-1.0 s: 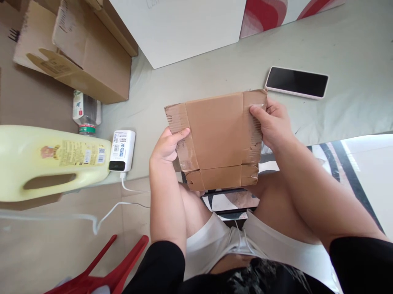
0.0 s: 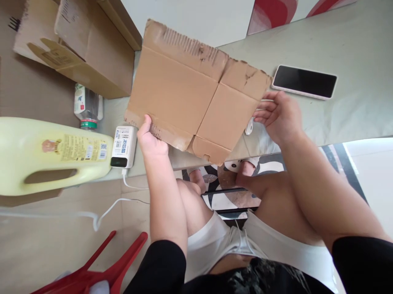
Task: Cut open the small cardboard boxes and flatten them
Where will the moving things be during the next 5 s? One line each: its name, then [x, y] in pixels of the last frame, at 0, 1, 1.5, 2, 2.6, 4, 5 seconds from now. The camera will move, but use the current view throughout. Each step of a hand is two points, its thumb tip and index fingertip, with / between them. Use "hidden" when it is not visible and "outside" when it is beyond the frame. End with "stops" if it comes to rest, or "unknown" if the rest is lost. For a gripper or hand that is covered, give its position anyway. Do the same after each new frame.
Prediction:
flattened brown cardboard box: [193, 94] [330, 43] hidden hidden hidden hidden hidden
small brown cardboard box with taped flaps: [80, 49] [80, 49] [80, 49] [80, 49] [40, 95] [181, 118] [199, 129]
left hand: [147, 112]/[152, 108] [143, 115]/[154, 112] [159, 104]/[169, 104] [150, 103]/[161, 103] [114, 129]/[123, 138] [113, 126]/[140, 109] [146, 115]/[152, 105]
right hand: [270, 91]/[263, 99] [338, 123]/[362, 118] unknown

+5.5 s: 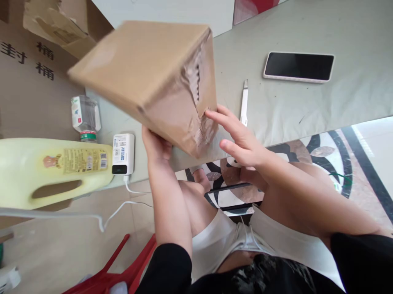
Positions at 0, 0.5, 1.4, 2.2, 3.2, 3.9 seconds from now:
small brown cardboard box with taped flaps: [157, 82] [205, 89] [195, 103] stops
white utility knife: [244, 105] [244, 105] [244, 105] [244, 105] [256, 89] [278, 160]
smartphone in a pale case: [298, 67] [298, 67] [298, 67] hidden [291, 60] [291, 60]
right hand: [219, 147]/[200, 117] [238, 125]/[223, 108] [264, 90]/[271, 66] unknown

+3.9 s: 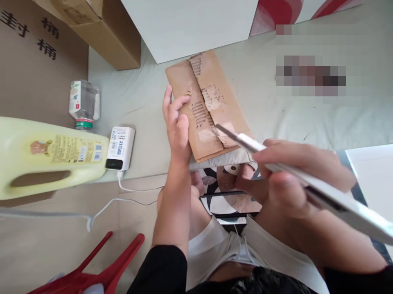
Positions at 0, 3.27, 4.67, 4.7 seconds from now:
small brown cardboard box with taped flaps: [208, 106] [201, 92] [200, 124] [200, 124]
left hand: [180, 120]/[185, 102] [118, 120]/[166, 102] unknown
right hand: [256, 171]/[247, 166] [234, 133]/[233, 117] [276, 100]/[272, 97] [277, 99]/[273, 96]

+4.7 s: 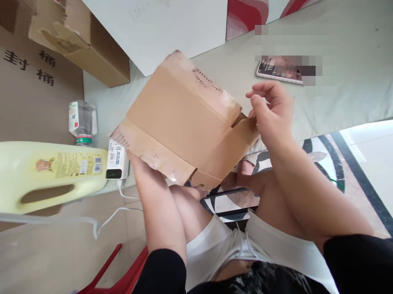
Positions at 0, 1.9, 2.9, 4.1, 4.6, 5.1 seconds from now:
small brown cardboard box with torn seam: [83, 44] [83, 44] [63, 56] [175, 143] [222, 122] [222, 127]
left hand: [123, 127]/[140, 122] [126, 121]/[143, 117] [120, 135]/[113, 134] unknown

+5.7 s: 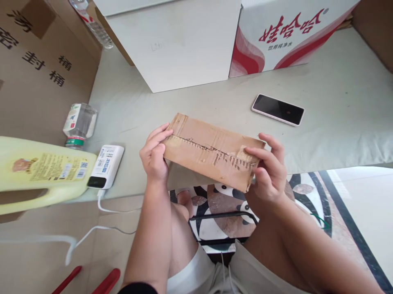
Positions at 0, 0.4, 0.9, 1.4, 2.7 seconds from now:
small brown cardboard box with torn seam: [210, 153] [193, 158] [193, 129] [164, 149] [178, 154]
right hand: [255, 169]/[250, 148] [238, 172]/[244, 136] [219, 178]/[218, 151] [206, 183]/[201, 170] [213, 174]/[203, 168]

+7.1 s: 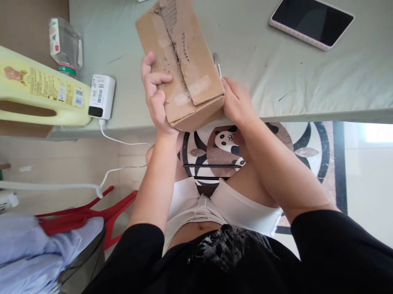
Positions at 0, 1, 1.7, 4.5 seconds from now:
small brown cardboard box with torn seam: [180, 65] [180, 62] [165, 71] [158, 103]
white utility knife: [218, 69] hidden [212, 80] [215, 70]
left hand: [162, 92]/[170, 87] [178, 99]/[169, 80] [156, 105]/[142, 88] [95, 107]/[115, 98]
right hand: [217, 72]/[215, 97] [215, 86]/[215, 99] [214, 95]/[210, 102] [228, 81]/[227, 67]

